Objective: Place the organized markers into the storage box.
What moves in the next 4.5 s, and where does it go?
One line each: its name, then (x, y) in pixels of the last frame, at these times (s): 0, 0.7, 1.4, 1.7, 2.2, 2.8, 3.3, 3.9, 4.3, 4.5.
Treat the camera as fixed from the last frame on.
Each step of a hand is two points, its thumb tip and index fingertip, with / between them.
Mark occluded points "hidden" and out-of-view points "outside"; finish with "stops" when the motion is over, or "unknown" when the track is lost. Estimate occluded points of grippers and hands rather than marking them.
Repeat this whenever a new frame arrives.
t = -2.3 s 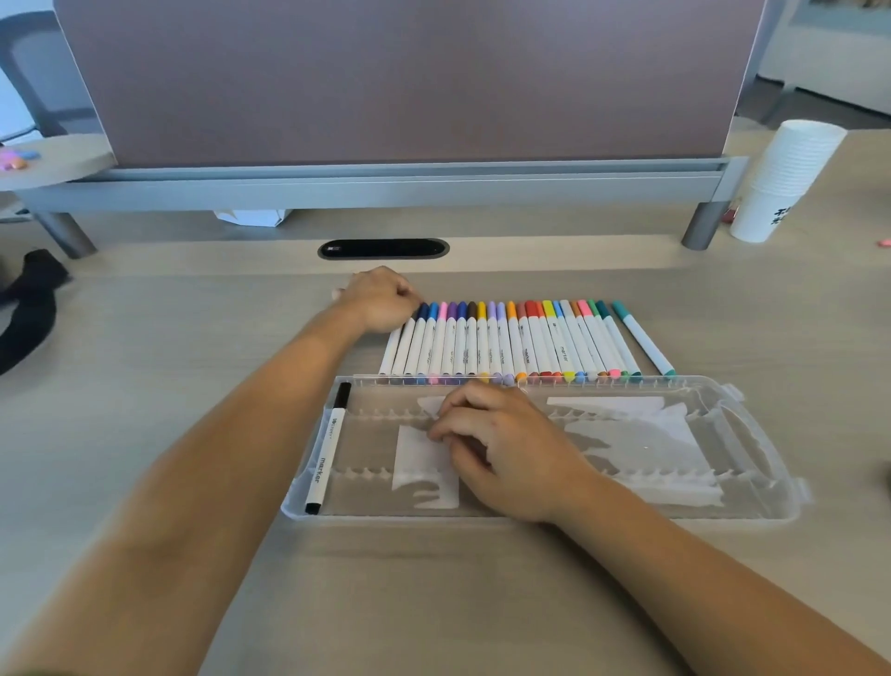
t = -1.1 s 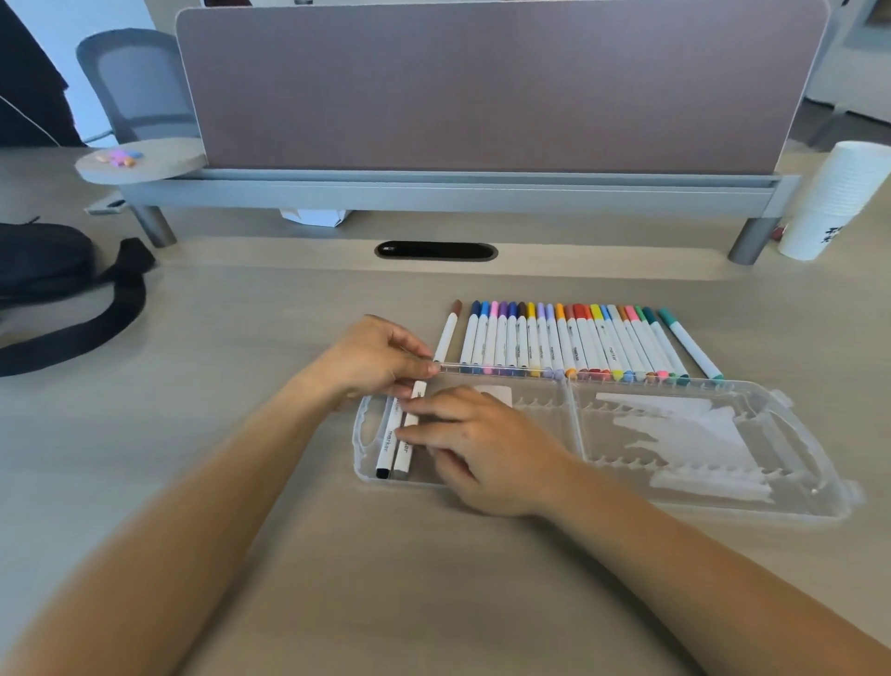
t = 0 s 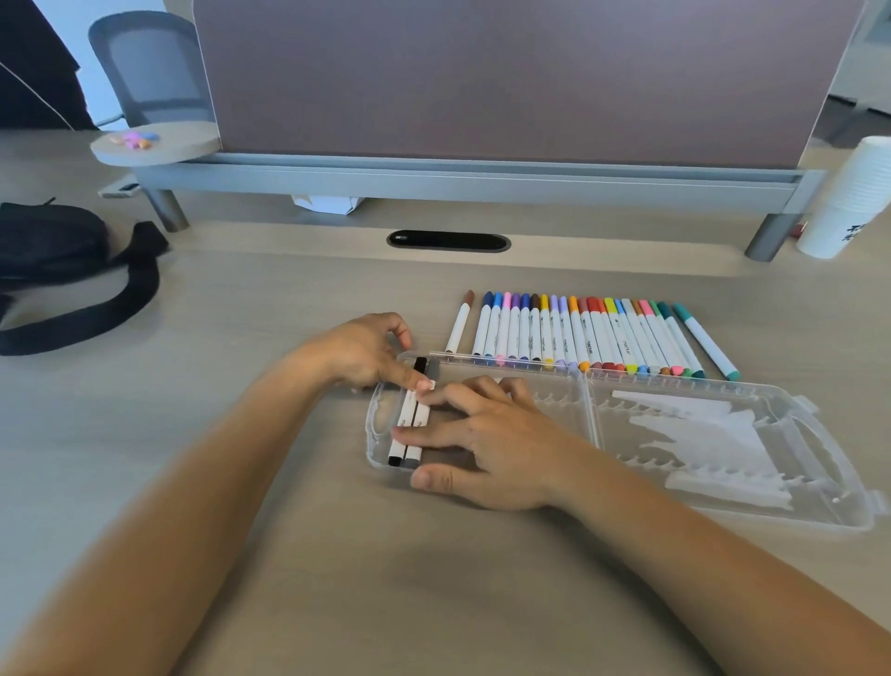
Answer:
light gray-capped marker: (632, 336) (632, 336) (632, 336) (632, 336) (632, 336) (635, 344) (641, 339) (614, 269) (532, 310) (496, 340)
left hand: (432, 388)/(412, 354) (543, 296)/(527, 297) (493, 281)/(516, 294) (532, 274)/(548, 276) (621, 299)/(625, 302) (638, 297)/(634, 301) (663, 292)/(663, 281) (617, 224)/(616, 203) (535, 263)/(542, 235) (497, 290)/(511, 267)
right hand: (414, 470)/(393, 426) (558, 421)/(536, 405) (556, 425)/(536, 408) (554, 425)/(536, 407) (555, 424)/(542, 410) (556, 423)/(544, 412) (556, 422)/(544, 411) (551, 417)/(540, 406) (554, 400)/(543, 380) (519, 392)/(513, 327)

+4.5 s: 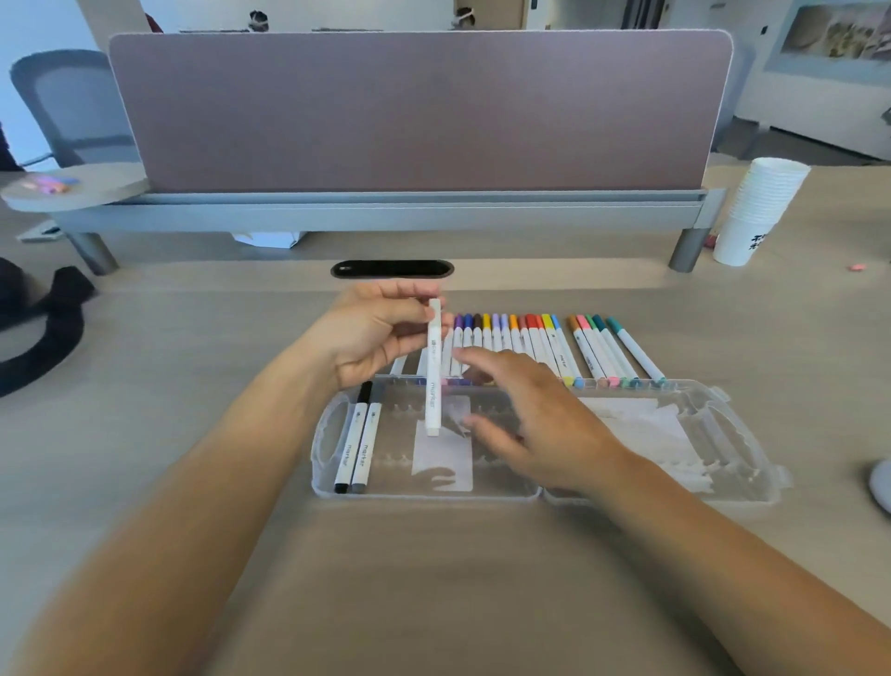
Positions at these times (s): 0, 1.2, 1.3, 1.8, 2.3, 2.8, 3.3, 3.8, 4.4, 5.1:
light gray-capped marker: (434, 367) (381, 440) stops
dark brown-capped marker: (477, 332) (477, 332) (477, 332) (477, 332) (478, 349) (452, 314) (398, 413) (392, 438) (399, 446) (399, 446)
brown-capped marker: (398, 365) (398, 365) (398, 365) (398, 365) (398, 365) (398, 365) (398, 365) (398, 365) (404, 346) (422, 369)
left hand: (431, 319)/(441, 296) (405, 344)/(411, 340) (418, 327)/(425, 326) (468, 307)/(472, 296) (474, 310)/(474, 325) (451, 258)/(460, 251) (419, 355)/(418, 350) (415, 379)/(415, 376) (417, 327)/(403, 338) (425, 364)/(434, 315)
right hand: (457, 418)/(446, 354) (388, 454)/(373, 418) (389, 461)/(375, 419) (435, 436)/(418, 404) (481, 427)/(472, 396) (486, 425)/(475, 401) (409, 452)/(391, 418) (414, 466)/(382, 448) (417, 446)/(388, 433) (457, 433)/(440, 415)

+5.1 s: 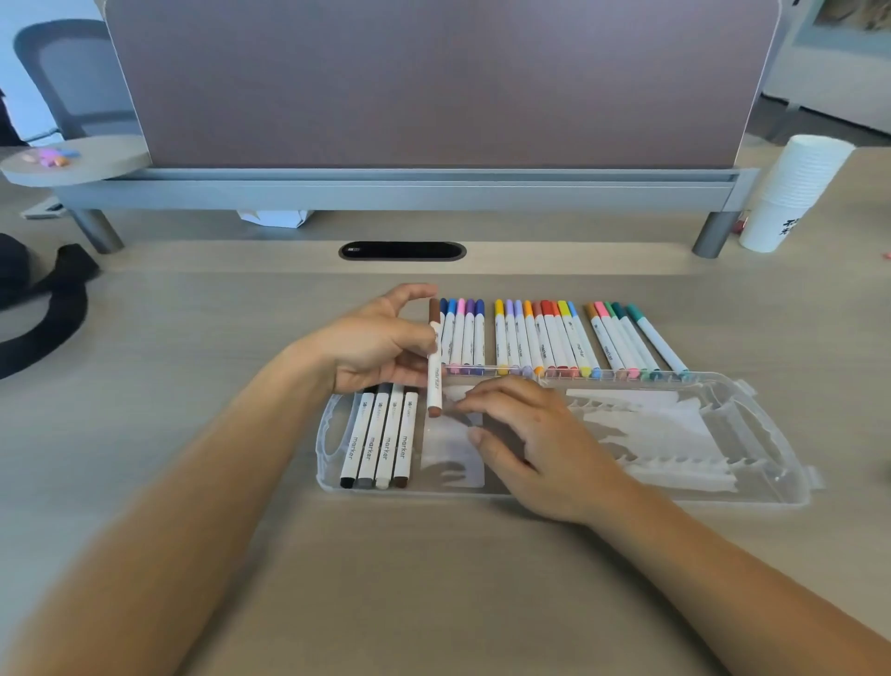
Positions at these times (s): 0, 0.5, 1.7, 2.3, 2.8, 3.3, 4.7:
brown-capped marker: (434, 357) (428, 411) (423, 434) stops
navy-capped marker: (443, 315) (443, 315) (443, 315) (443, 315) (443, 315) (443, 315) (433, 378)
left hand: (437, 351)/(447, 300) (441, 387)/(457, 353) (467, 321)/(446, 341) (576, 302)/(552, 315) (536, 287)/(539, 294) (470, 293)/(481, 304) (449, 322)/(443, 315)
right hand: (471, 425)/(452, 405) (437, 475)/(415, 445) (503, 406)/(485, 399) (576, 412)/(562, 400) (576, 411)/(561, 391) (573, 418)/(554, 393) (453, 420)/(430, 376)

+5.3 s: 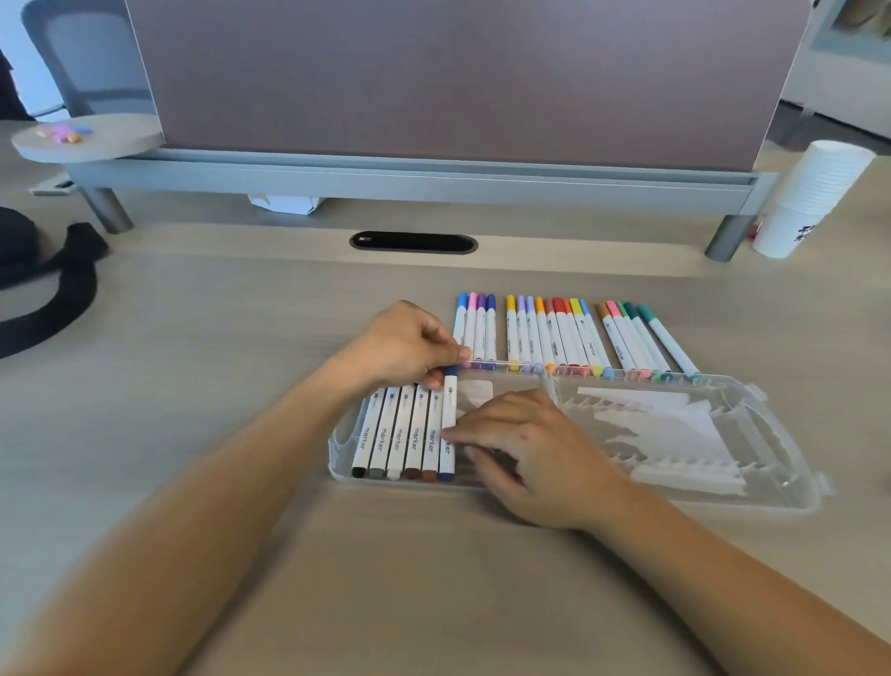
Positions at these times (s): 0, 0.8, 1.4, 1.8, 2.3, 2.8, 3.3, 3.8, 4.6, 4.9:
navy-capped marker: (448, 422) (460, 447) stops
royal blue-capped marker: (490, 329) (490, 329) (502, 321) (498, 300) (469, 416) (467, 425) (467, 428) stops
sky blue-capped marker: (459, 321) (459, 321) (459, 321) (459, 321) (459, 321) (459, 321) (459, 321) (459, 321) (452, 309) (492, 351)
left hand: (469, 351)/(462, 358) (473, 314)/(472, 317) (525, 284)/(514, 278) (502, 266)/(504, 244) (475, 374)/(479, 360) (477, 388)/(475, 371) (478, 380)/(478, 368) (469, 375)/(473, 382) (447, 384)/(442, 392) (452, 378)/(446, 385)
right hand: (468, 445)/(441, 433) (473, 418)/(453, 414) (471, 420)/(456, 423) (502, 401)/(489, 394) (491, 436)/(454, 437) (490, 436)/(452, 439) (493, 425)/(457, 427) (512, 348)/(480, 348) (452, 269)/(440, 261) (476, 303)/(484, 292)

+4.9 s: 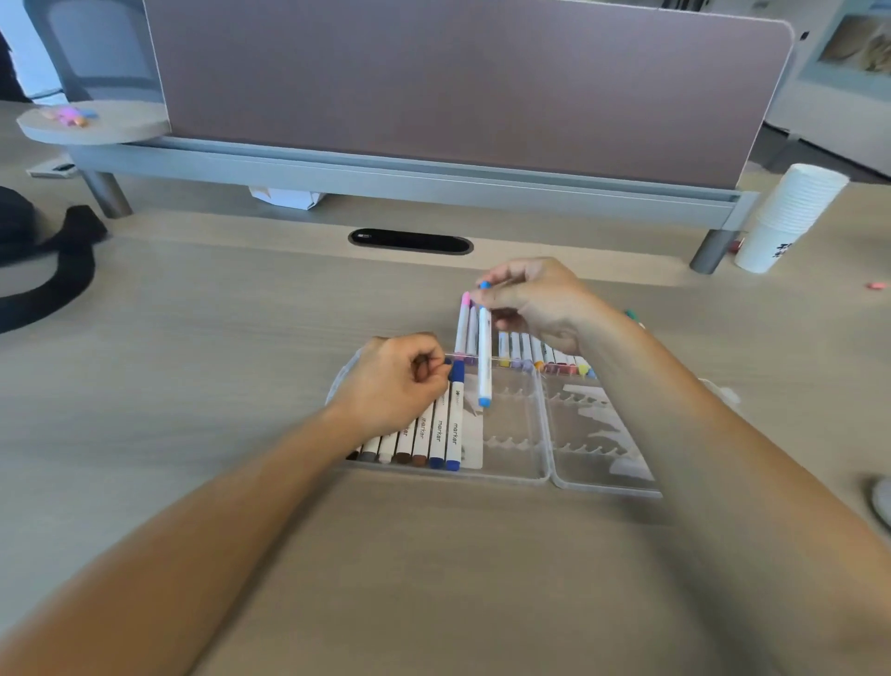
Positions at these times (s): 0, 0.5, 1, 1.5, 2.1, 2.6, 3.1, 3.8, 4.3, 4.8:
sky blue-capped marker: (484, 346) (482, 417) stops
light blue-capped marker: (589, 331) (589, 331) (589, 331) (584, 340) (589, 318) (497, 379) (487, 418) stops
dark teal-capped marker: (634, 342) (634, 342) (634, 342) (634, 342) (634, 342) (634, 342) (634, 342) (634, 342) (634, 342) (649, 356)
left hand: (446, 370)/(440, 377) (487, 399)/(443, 404) (488, 410)/(441, 403) (489, 403)/(483, 387) (485, 402)/(478, 395) (477, 356)/(468, 384) (504, 401)/(470, 354) (505, 409)/(499, 375) (506, 407)/(491, 370) (502, 404)/(488, 372)
right hand: (472, 299)/(479, 289) (463, 362)/(476, 360) (476, 347)/(490, 355) (580, 299)/(568, 310) (588, 260)/(580, 261) (506, 321)/(485, 319) (484, 358)/(472, 352) (504, 352)/(503, 351) (638, 311)/(614, 297) (628, 298)/(603, 300)

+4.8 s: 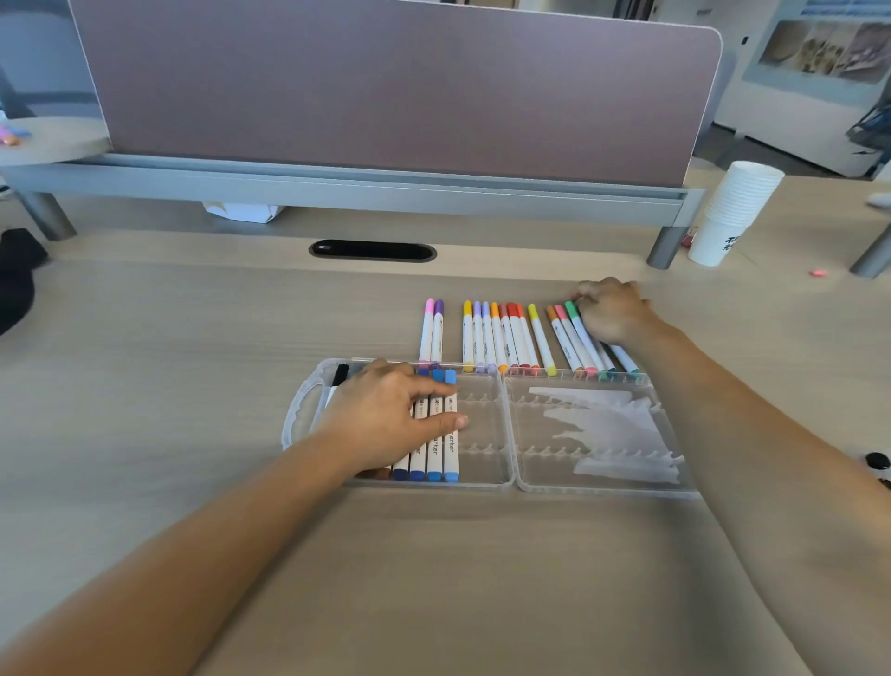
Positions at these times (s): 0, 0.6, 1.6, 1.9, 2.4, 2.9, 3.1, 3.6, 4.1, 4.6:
dark teal-capped marker: (608, 353) (610, 351) (617, 346) (624, 350) (568, 312) (462, 399) (464, 408) (464, 425) stops
turquoise-capped marker: (625, 360) (625, 360) (625, 360) (625, 360) (625, 360) (625, 360) (625, 360) (625, 360) (625, 360) (609, 331)
left hand: (465, 410)/(452, 378) (466, 412)/(455, 377) (465, 411)/(453, 377) (465, 410)/(453, 379) (465, 391)/(452, 375) (465, 401)/(476, 398) (469, 411)/(477, 404) (470, 425)/(479, 393) (484, 436)/(481, 398) (484, 440)/(481, 404)
right hand: (587, 297)/(564, 299) (571, 300)/(567, 307) (571, 309)/(574, 318) (589, 327)/(605, 331) (546, 286)/(554, 285) (450, 337)/(464, 333) (452, 347)/(455, 346) (453, 370)/(453, 367) (463, 368)/(451, 367) (617, 335)/(612, 318)

